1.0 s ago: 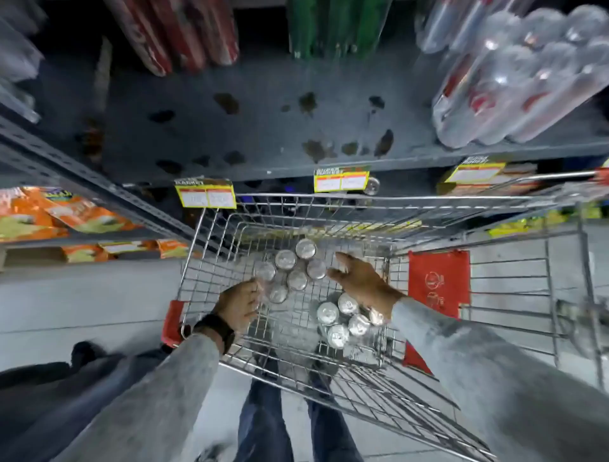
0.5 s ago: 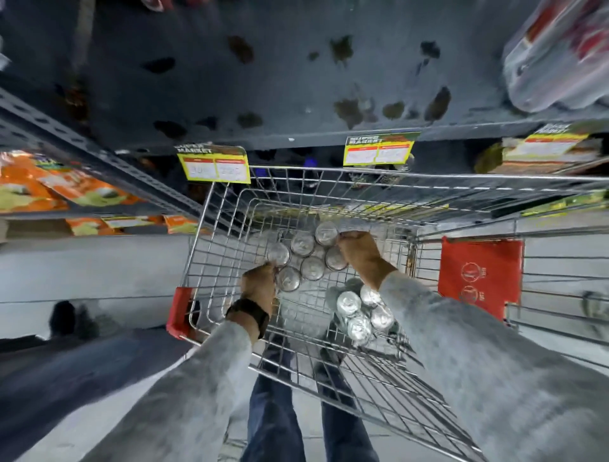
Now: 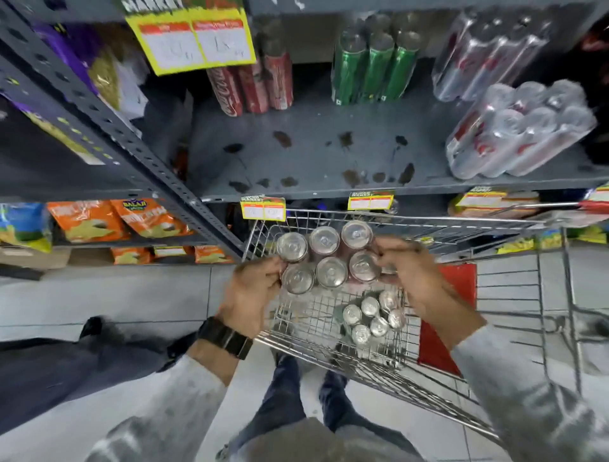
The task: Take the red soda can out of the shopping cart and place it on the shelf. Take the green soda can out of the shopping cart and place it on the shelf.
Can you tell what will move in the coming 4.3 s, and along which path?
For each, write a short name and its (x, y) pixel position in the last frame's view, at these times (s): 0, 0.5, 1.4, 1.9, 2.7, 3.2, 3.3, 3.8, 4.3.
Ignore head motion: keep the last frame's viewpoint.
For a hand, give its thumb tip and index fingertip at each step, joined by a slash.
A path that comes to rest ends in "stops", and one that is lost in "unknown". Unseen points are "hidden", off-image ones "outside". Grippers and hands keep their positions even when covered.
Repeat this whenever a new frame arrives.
six-pack of red soda cans: (327, 259) (267, 143) (248, 145) stops
six-pack of green soda cans: (372, 317) (372, 317) (372, 317) (374, 316) (393, 277) (416, 139) (408, 129) (385, 130) (389, 134)
left hand: (279, 261)/(291, 261) (209, 142)/(221, 142) (260, 235)/(259, 225) (343, 299)/(347, 312) (350, 280)/(357, 282) (357, 143)/(370, 143) (356, 134)/(366, 129) (339, 129)/(334, 130) (346, 127)/(343, 124)
right hand: (377, 259)/(368, 244) (317, 129)/(308, 124) (362, 221)/(353, 208) (389, 300)/(392, 307) (421, 265)/(419, 267) (448, 113)/(452, 114) (438, 100)/(439, 100) (417, 80)/(418, 87) (430, 113)/(417, 118)

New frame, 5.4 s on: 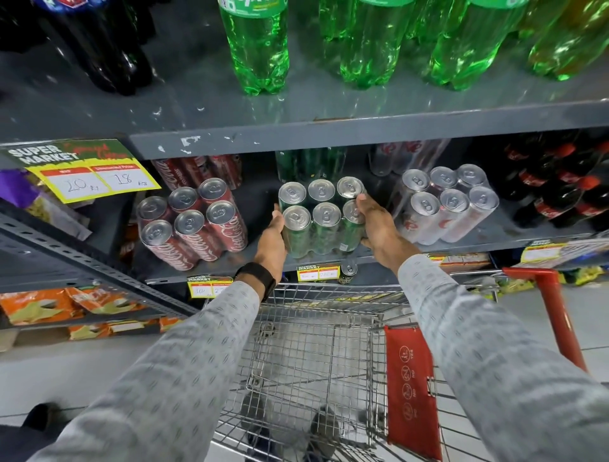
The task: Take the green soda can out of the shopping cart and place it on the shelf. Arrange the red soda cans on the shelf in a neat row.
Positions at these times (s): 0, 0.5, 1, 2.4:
six-pack of red soda cans: (191, 226) (191, 226) (203, 222) (211, 225)
left hand: (279, 212)/(284, 208) (265, 215)/(264, 209) (152, 242)/(146, 231) (150, 236)/(159, 228)
right hand: (359, 195)/(357, 194) (359, 186)/(372, 180) (216, 210)/(235, 194) (218, 226)/(222, 217)

